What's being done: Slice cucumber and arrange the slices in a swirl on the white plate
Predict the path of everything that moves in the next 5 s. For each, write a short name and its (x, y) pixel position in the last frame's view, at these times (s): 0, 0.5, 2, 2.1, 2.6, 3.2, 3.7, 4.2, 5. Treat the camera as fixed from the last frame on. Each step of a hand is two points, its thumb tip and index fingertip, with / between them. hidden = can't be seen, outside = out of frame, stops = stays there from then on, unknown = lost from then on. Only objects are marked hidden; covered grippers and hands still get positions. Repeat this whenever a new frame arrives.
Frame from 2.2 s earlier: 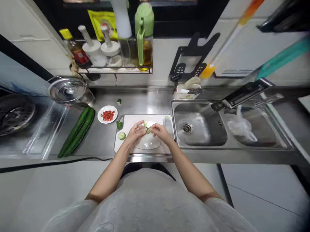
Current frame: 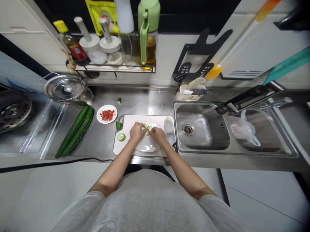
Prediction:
left hand: (145, 129)/(145, 127) (146, 129)/(145, 127) (145, 128)/(144, 128) (144, 127)/(143, 127) (146, 127)/(144, 128) (146, 127)/(144, 128) (134, 126)/(133, 127) (115, 137)/(115, 136) (119, 138)/(118, 134)
right hand: (151, 132)/(152, 133) (151, 132)/(151, 134) (149, 135)/(151, 136) (148, 135)/(151, 136) (150, 133)/(152, 134) (150, 132)/(152, 133) (162, 131)/(162, 134) (169, 137)/(170, 139) (161, 140)/(162, 142)

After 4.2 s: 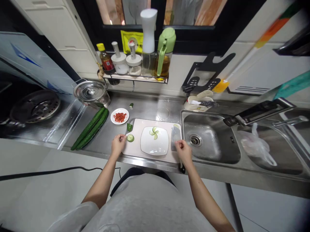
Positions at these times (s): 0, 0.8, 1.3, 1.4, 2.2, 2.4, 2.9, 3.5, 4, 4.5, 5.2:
thin cucumber slice: hidden (130, 138) (130, 138) (131, 137) (149, 144) (149, 144) (149, 141) (161, 142) stops
left hand: (125, 136)/(125, 137) (128, 138)/(128, 135) (129, 137)/(128, 134) (131, 136)/(128, 133) (146, 140)/(148, 149) (148, 141)/(149, 146) (151, 143)/(147, 146) (164, 143)/(160, 142) (164, 141)/(160, 140) stops
right hand: (176, 142)/(177, 145) (168, 144)/(169, 147) (168, 146)/(169, 149) (167, 145)/(168, 149) (152, 143)/(151, 144) (152, 145)/(151, 145) (152, 145)/(151, 145) (164, 146)/(163, 147) (165, 144)/(163, 145) stops

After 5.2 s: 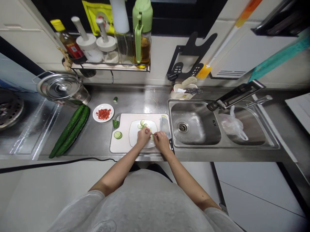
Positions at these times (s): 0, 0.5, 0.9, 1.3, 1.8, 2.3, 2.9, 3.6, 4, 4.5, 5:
left hand: (151, 133)/(150, 132) (151, 132)/(150, 132) (151, 132)/(150, 132) (150, 132)/(150, 132) (150, 132)/(150, 132) (151, 133)/(151, 133) (150, 133)/(151, 132) (120, 131)/(119, 129) (113, 136)/(112, 134) (116, 136)/(114, 133) (116, 136)/(115, 133)

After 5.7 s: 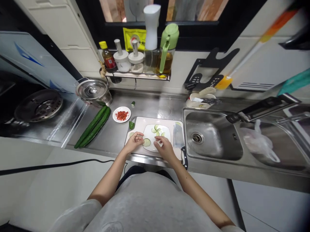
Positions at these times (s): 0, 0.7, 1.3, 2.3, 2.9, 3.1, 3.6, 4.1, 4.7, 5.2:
thin cucumber slice: (146, 142) (157, 142) (157, 137) (160, 141) (162, 137) stops
left hand: (145, 141)/(143, 135) (155, 140)/(154, 137) (158, 138)/(154, 132) (160, 143)/(156, 137) (164, 140)/(162, 135) (162, 140)/(161, 137) (162, 139)/(162, 137) (164, 139)/(162, 138) (163, 138)/(162, 137) (156, 130)/(157, 129)
right hand: (155, 142)/(155, 138) (158, 144)/(157, 144) (159, 142)/(158, 143) (161, 145)/(161, 146) (167, 137)/(167, 138) (167, 137)/(167, 137) (167, 136)/(166, 137) (167, 136)/(167, 136) (168, 137)/(167, 136) (168, 140)/(166, 137)

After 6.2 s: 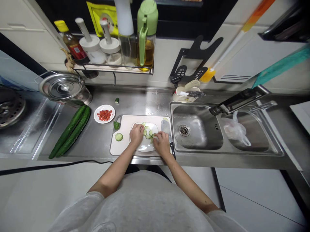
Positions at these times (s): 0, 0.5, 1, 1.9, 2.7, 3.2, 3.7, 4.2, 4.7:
thin cucumber slice: (119, 137) (119, 137) (119, 137) (119, 137) (119, 137) (118, 136) (131, 139) (137, 138) (137, 139)
left hand: (143, 128)/(143, 128) (143, 128)/(143, 128) (143, 128)/(143, 127) (119, 134)/(119, 133) (116, 138)/(114, 135) (117, 137)/(116, 135) (129, 138)/(128, 135) (133, 135)/(135, 136) (137, 139)/(135, 133)
right hand: (155, 138)/(154, 135) (155, 138)/(155, 134) (155, 137)/(155, 134) (162, 140)/(161, 138) (161, 142)/(160, 140) (161, 143)/(160, 140) (143, 140)/(143, 136) (141, 140)/(139, 140) (140, 143)/(138, 142)

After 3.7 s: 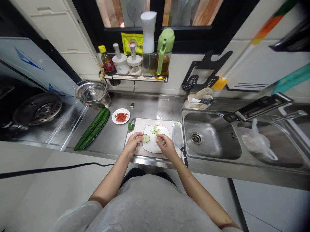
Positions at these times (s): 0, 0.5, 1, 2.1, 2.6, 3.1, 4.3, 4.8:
thin cucumber slice: (146, 139) (152, 137) (152, 138) (154, 139) (155, 142) (154, 143) stops
left hand: (145, 136)/(143, 135) (149, 133)/(149, 136) (152, 138)/(149, 133) (155, 139)/(151, 134) (155, 143)/(152, 138) (154, 144)/(153, 139) stops
right hand: (157, 139)/(156, 136) (156, 139)/(154, 139) (155, 141)/(153, 140) (156, 142)/(155, 144) (156, 145)/(156, 147) (157, 145)/(156, 147) (155, 149)/(156, 147) (156, 149)/(156, 147)

